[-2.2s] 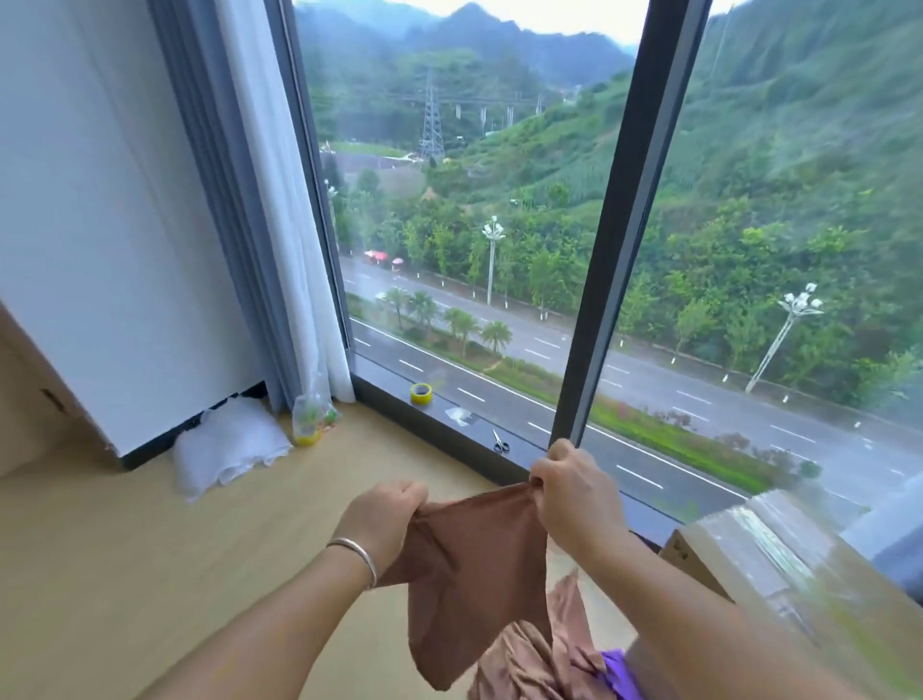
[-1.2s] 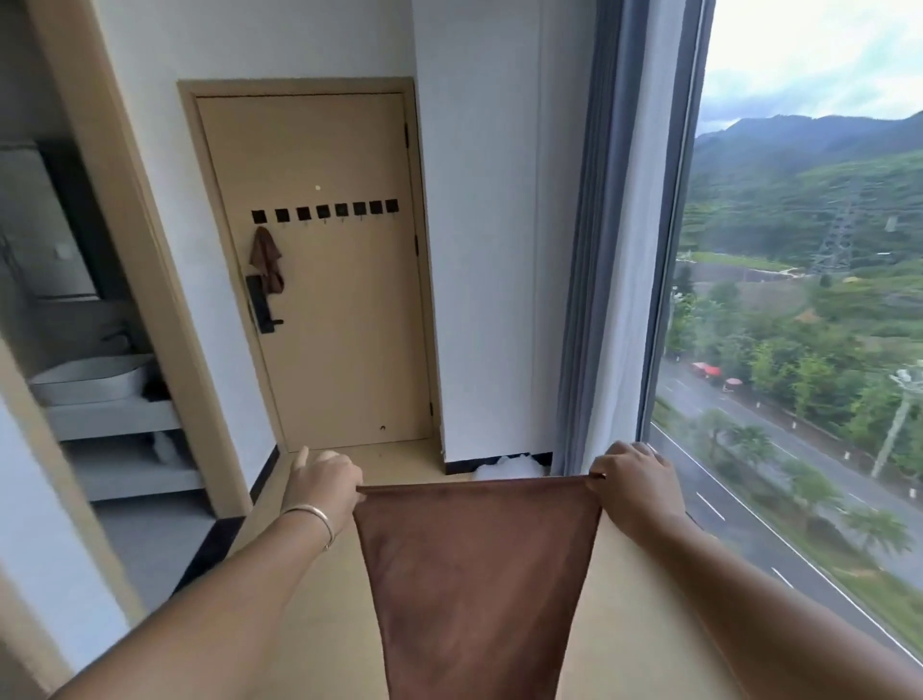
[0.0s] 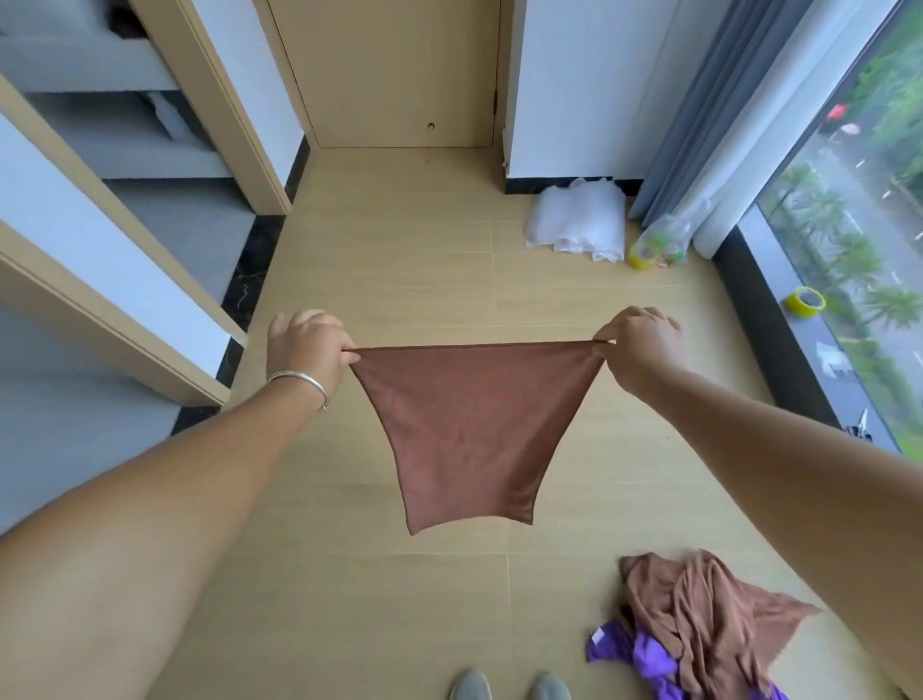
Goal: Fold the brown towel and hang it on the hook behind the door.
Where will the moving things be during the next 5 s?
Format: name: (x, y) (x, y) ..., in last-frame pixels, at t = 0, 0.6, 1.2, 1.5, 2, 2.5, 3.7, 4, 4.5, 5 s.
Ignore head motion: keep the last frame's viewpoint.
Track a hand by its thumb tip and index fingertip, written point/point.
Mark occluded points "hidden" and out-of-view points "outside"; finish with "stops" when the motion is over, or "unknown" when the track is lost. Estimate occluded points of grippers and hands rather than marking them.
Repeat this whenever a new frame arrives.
brown towel: (472, 426) (500, 465) (510, 599) (506, 593) (502, 578) (502, 553) (496, 512) (495, 509) (490, 518) (497, 378)
left hand: (357, 352)/(351, 358) (378, 491)/(378, 484) outside/(433, 699) (432, 633)/(435, 630) (442, 515)/(441, 515) (481, 532)/(481, 511) (461, 569)/(469, 561) (455, 567)/(462, 555) (445, 502)/(451, 487) (425, 337)/(435, 309)
right hand: (599, 339)/(592, 342) (631, 476)/(627, 475) (624, 694)/(618, 686) (588, 624)/(586, 624) (554, 513)/(554, 512) (520, 529)/(515, 512) (524, 577)/(516, 563) (535, 567)/(522, 553) (540, 507)/(529, 486) (594, 360)/(580, 316)

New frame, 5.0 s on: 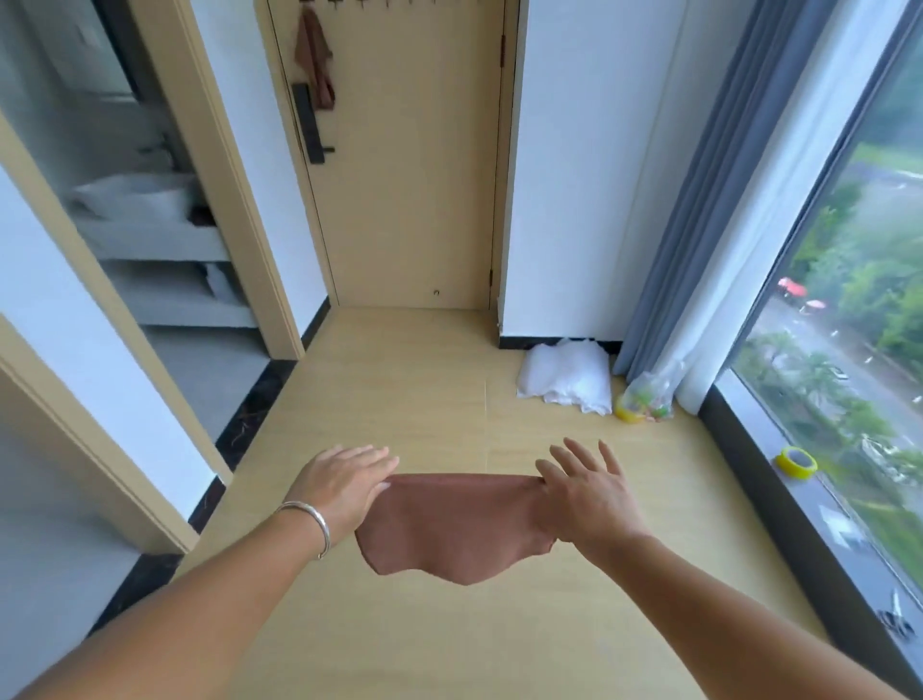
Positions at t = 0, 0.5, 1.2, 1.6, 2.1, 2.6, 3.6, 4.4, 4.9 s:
brown towel: (456, 522) (485, 258) outside (176, 7) outside (296, 43) (279, 45) (308, 38) (308, 25)
left hand: (387, 476)/(401, 449) (314, 83)/(338, 56) outside outside outside outside (231, 7)/(237, 3) (273, 4)/(278, 1) outside
right hand: (554, 507)/(538, 461) (679, 95)/(631, 55) outside outside outside outside (322, 2)/outside (346, 8)/(342, 0) outside

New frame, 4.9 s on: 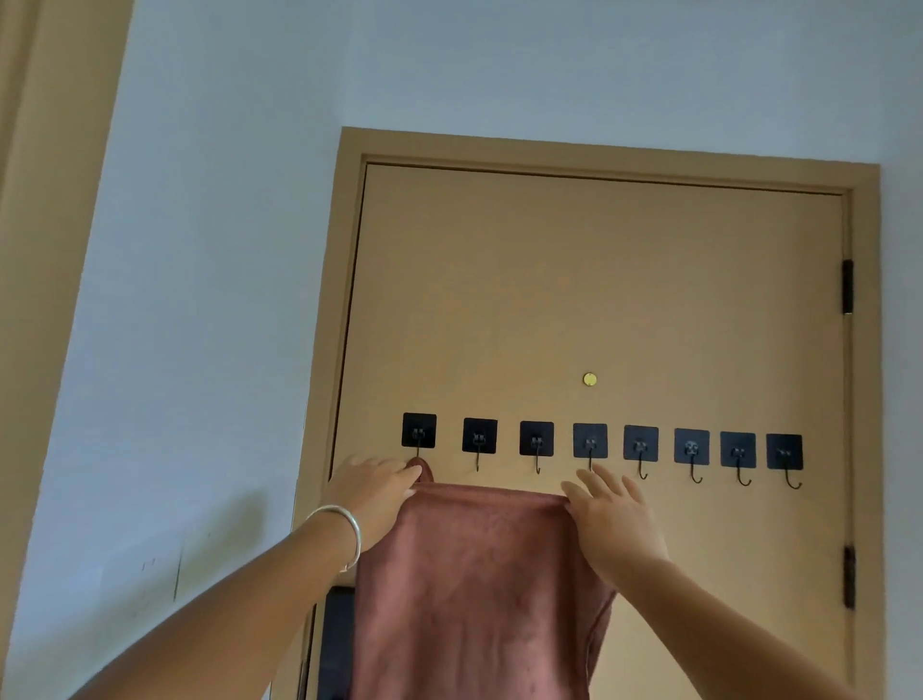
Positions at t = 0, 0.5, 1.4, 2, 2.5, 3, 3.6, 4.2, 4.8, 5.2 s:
brown towel: (476, 595) (479, 550) (481, 516) (474, 527) (474, 550) (483, 560) (486, 567) (486, 567) hidden hidden
left hand: (409, 479)/(411, 476) (422, 456)/(421, 459) (434, 464)/(451, 452) (447, 511)/(460, 497) (437, 525)/(440, 524) (449, 598)/(433, 588) (487, 497)/(480, 454) (750, 537)/(744, 478) outside unknown
right hand: (576, 498)/(561, 475) (558, 479)/(547, 459) (512, 468)/(500, 452) (492, 536)/(490, 506) (507, 523)/(496, 499) (509, 537)/(496, 524) (531, 502)/(534, 477) (812, 548)/(827, 513) unknown

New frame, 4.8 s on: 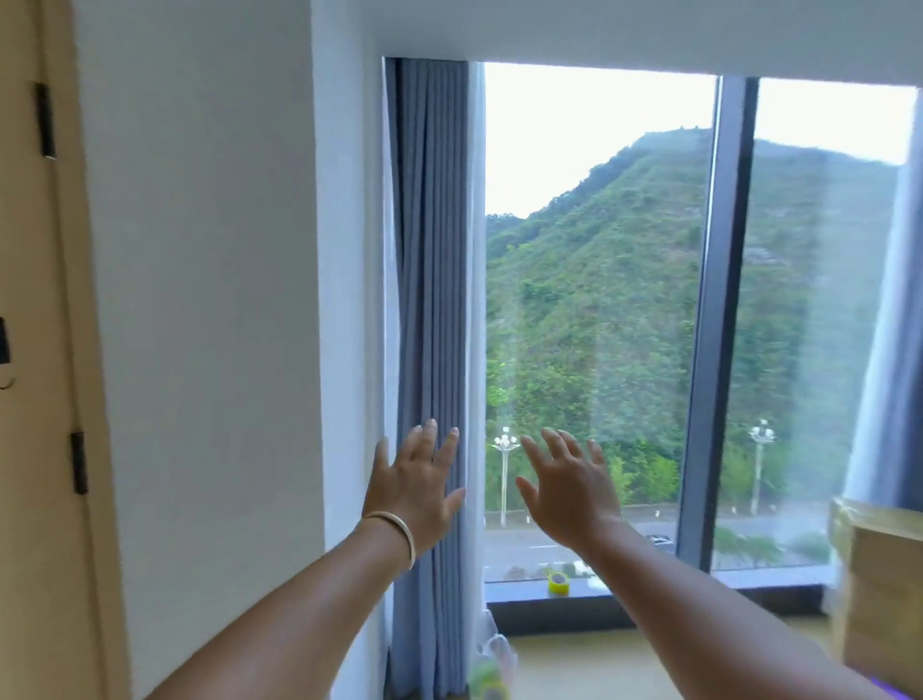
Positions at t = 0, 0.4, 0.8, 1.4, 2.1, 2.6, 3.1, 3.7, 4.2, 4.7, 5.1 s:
left hand: (465, 483)/(451, 422) (773, 511)/(752, 438) outside outside outside outside outside outside outside outside outside
right hand: (516, 473)/(523, 430) (857, 526)/(867, 478) outside outside outside outside outside outside outside outside outside

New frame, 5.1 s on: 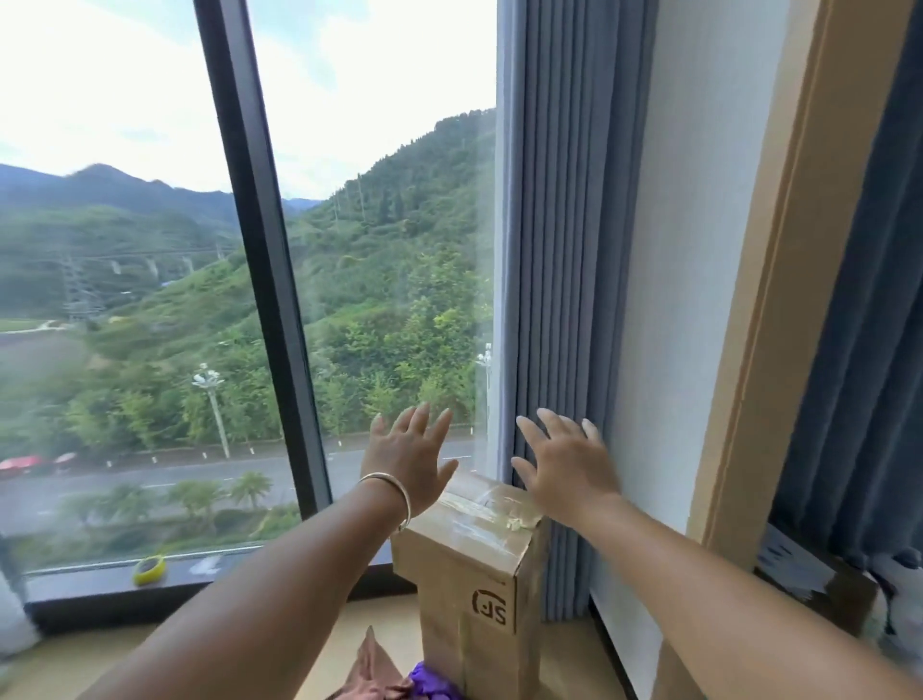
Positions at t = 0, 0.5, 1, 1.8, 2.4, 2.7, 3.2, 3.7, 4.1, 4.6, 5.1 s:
brown towel: (371, 675) (371, 675) (371, 675) (371, 675) (370, 689) (359, 666) (329, 574) (284, 476) (200, 520) outside outside
left hand: (458, 455)/(447, 403) (355, 440)/(345, 409) (338, 579)/(328, 555) outside outside outside (345, 583)/(352, 585) (274, 438)/(282, 442) (95, 548)/(107, 552) outside outside
right hand: (515, 454)/(520, 414) (397, 437)/(401, 413) (367, 573)/(368, 553) outside outside outside (366, 610)/(368, 615) (348, 532)/(347, 536) (288, 488)/(281, 495) (122, 592)/(115, 602) outside

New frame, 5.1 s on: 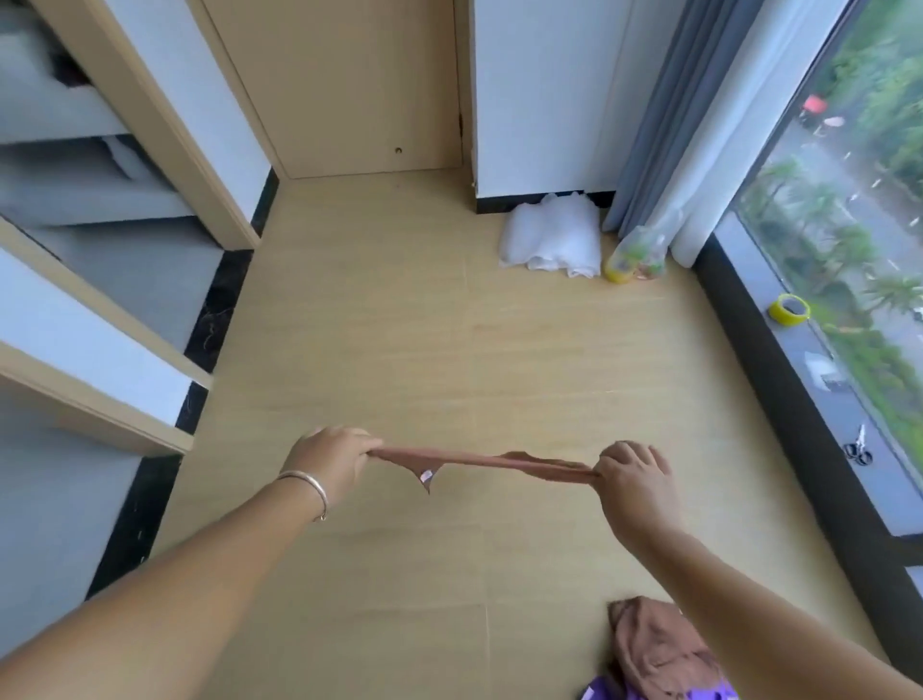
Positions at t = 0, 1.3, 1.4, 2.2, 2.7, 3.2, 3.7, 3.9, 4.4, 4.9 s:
brown towel: (483, 462) (500, 633) (502, 633) (499, 621) (489, 562) (489, 567) (486, 564) (483, 570) (465, 542) (354, 291)
left hand: (358, 446)/(376, 454) (433, 600)/(432, 607) (432, 587)/(432, 592) (474, 625)/(476, 590) (469, 614)/(471, 582) (449, 639)/(457, 619) (440, 624)/(445, 607) (427, 602)/(433, 581) (370, 508)/(380, 473) outside
right hand: (594, 480)/(593, 477) (544, 572)/(547, 569) (537, 559)/(539, 556) (523, 618)/(513, 588) (516, 610)/(507, 586) (533, 635)/(516, 620) (543, 622)/(532, 598) (539, 590)/(531, 568) (574, 503)/(551, 456) outside

